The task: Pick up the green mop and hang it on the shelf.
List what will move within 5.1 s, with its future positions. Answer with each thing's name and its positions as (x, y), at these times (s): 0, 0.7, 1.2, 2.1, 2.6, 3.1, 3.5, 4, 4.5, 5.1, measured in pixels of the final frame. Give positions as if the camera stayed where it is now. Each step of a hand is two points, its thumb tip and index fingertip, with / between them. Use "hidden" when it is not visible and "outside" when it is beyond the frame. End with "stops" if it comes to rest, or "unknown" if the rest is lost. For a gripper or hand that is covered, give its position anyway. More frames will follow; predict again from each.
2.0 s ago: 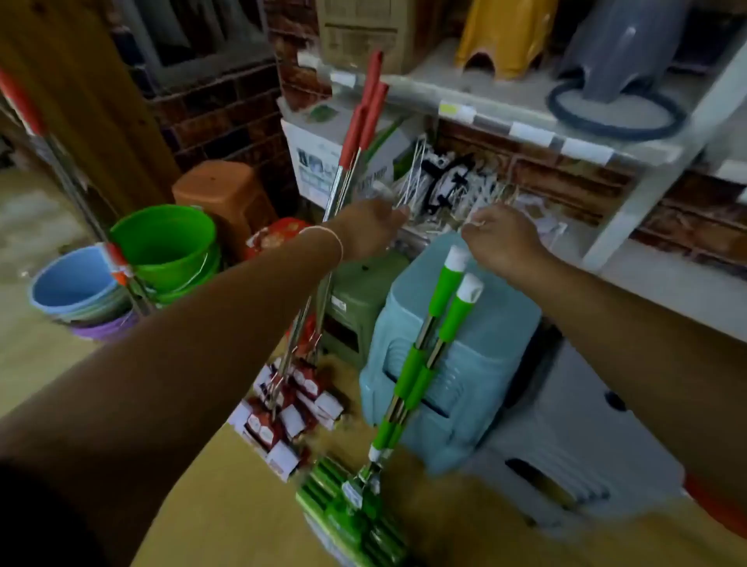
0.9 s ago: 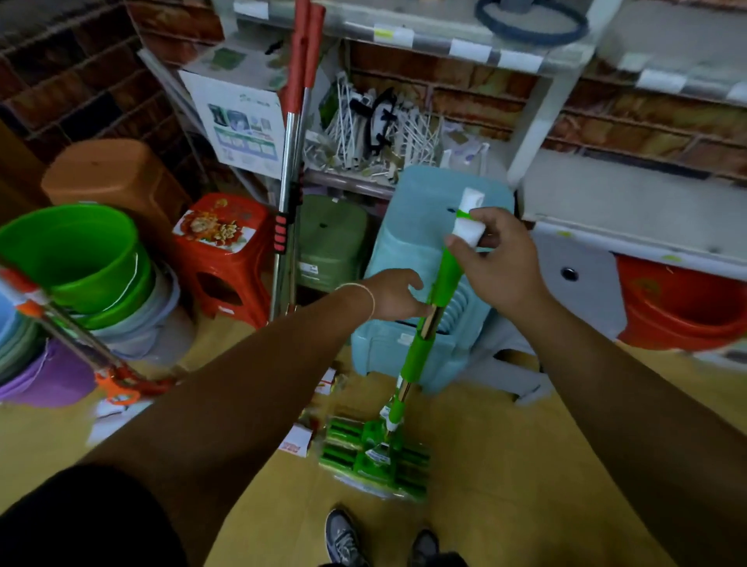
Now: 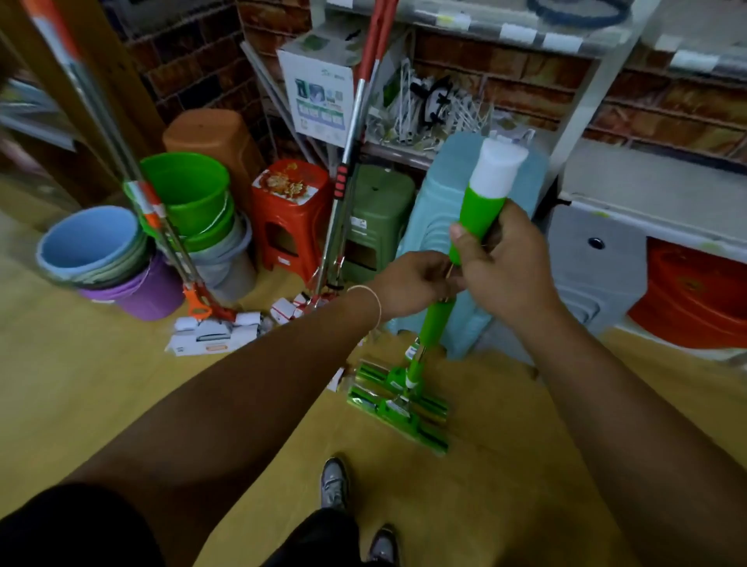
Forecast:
green sponge mop: (434, 325) (149, 392) outside outside outside outside outside outside hidden hidden
left hand: (469, 286)/(452, 287) (161, 327)/(178, 317) outside outside outside outside outside unknown
right hand: (453, 225)/(469, 221) outside outside unknown

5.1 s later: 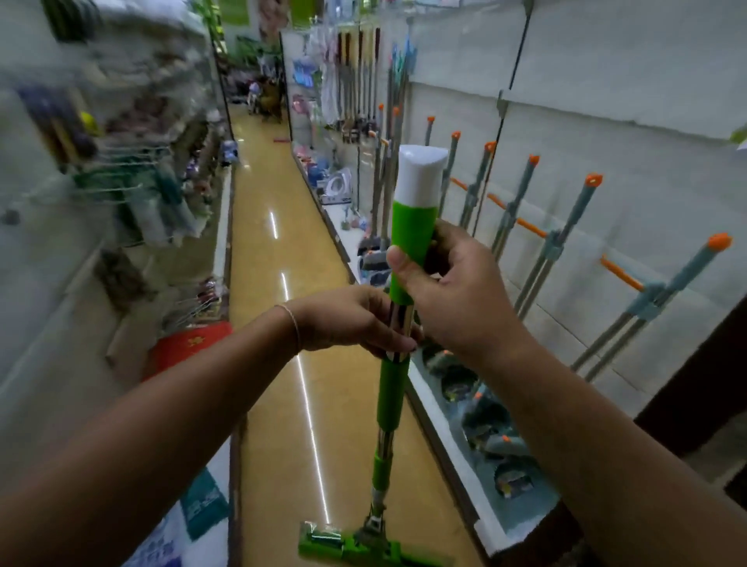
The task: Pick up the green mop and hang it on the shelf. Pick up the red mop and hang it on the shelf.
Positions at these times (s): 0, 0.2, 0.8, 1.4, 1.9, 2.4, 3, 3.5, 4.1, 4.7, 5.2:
green sponge mop: (391, 397) (365, 357) (216, 328) outside outside outside outside hidden hidden hidden hidden
left hand: (402, 341)/(410, 341) (372, 301)/(378, 295) (197, 255)/(198, 261) outside outside unknown
right hand: (388, 248)/(392, 232) (344, 209)/(345, 197) (119, 164)/(114, 159) outside unknown

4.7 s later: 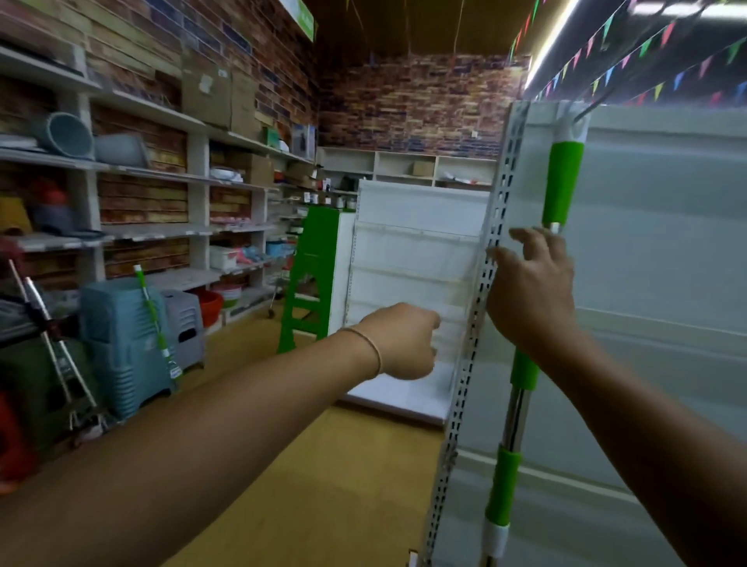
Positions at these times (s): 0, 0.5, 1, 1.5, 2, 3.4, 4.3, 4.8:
left hand: (436, 345)/(437, 322) (202, 358)/(204, 346) (107, 333)/(106, 326) (143, 294)/(138, 288) (139, 278)/(133, 275) (159, 251)/(152, 251) (146, 256)/(138, 255) (145, 269)/(136, 270)
right hand: (508, 282)/(495, 248) (233, 309)/(234, 306) (136, 312)/(146, 303) (169, 282)/(178, 276) (160, 268)/(171, 263) (177, 244)/(181, 242) (155, 251)/(155, 248) (145, 268)/(140, 264)

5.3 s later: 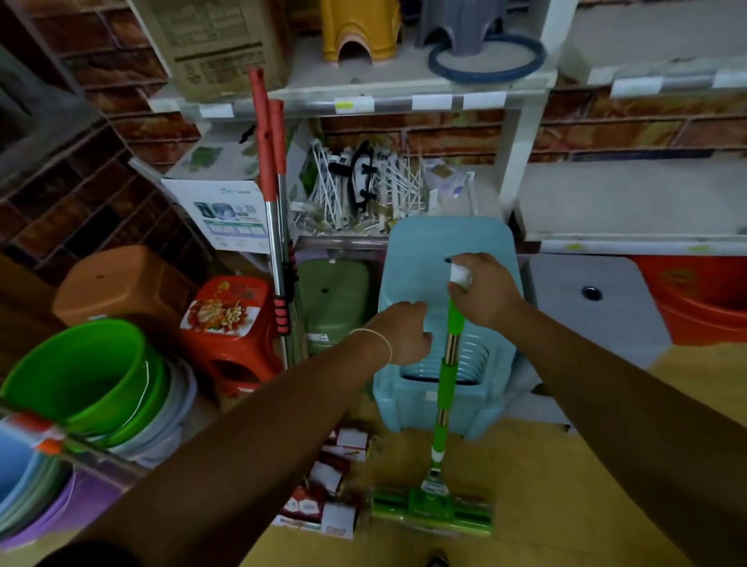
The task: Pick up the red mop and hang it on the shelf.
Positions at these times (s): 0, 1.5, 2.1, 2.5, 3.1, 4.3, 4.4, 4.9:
green sponge mop: (447, 386) (429, 535) outside outside outside outside outside hidden
left hand: (431, 330)/(419, 306) outside outside unknown
right hand: (450, 287)/(455, 260) outside unknown

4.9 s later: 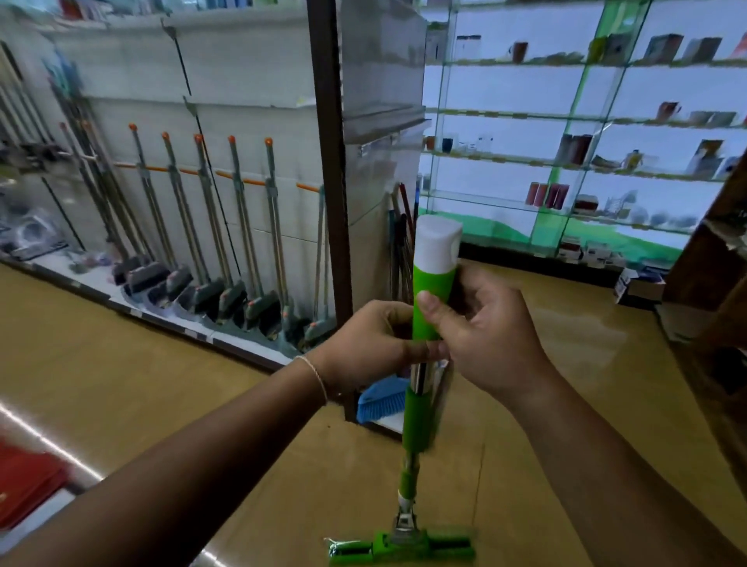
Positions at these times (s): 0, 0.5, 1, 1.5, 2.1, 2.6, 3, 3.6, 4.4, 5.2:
green sponge mop: (417, 423) (346, 321) (263, 289) (193, 283) (130, 277) (24, 284) outside outside outside outside
left hand: (437, 346)/(439, 343) (351, 253)/(351, 255) (250, 230)/(251, 230) (167, 226)/(167, 219) (50, 185)/(10, 210) outside outside outside unknown
right hand: (415, 293)/(417, 273) (329, 217)/(329, 206) (225, 193)/(220, 180) (142, 188)/(135, 181) outside outside outside unknown

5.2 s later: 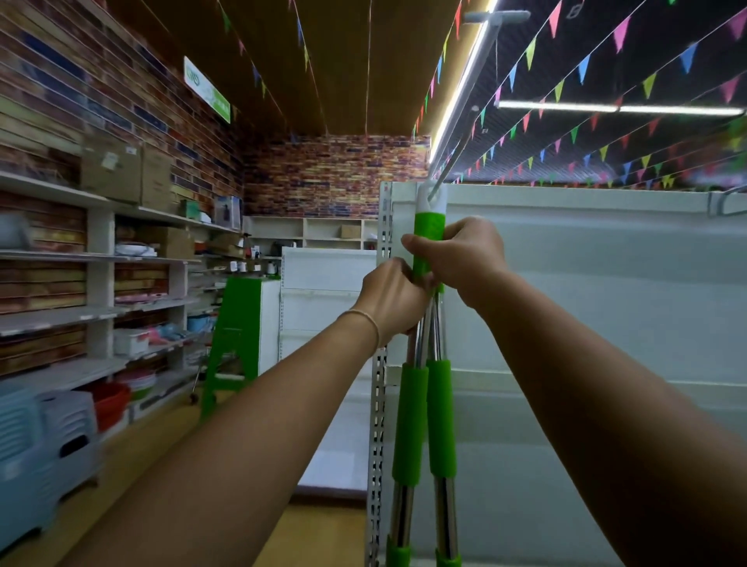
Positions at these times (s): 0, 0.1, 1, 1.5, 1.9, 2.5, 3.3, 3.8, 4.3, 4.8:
left hand: (431, 271)/(420, 284) (428, 271)/(417, 283) (272, 369)/(277, 347) outside/(8, 407) outside outside outside outside (1, 359)/outside outside
right hand: (395, 234)/(423, 254) (395, 236)/(424, 254) (323, 382)/(330, 366) (38, 404)/(73, 389) outside outside/(2, 379) outside/(2, 355) (12, 363)/(27, 357) (48, 339)/(55, 338) (27, 352)/(32, 350)

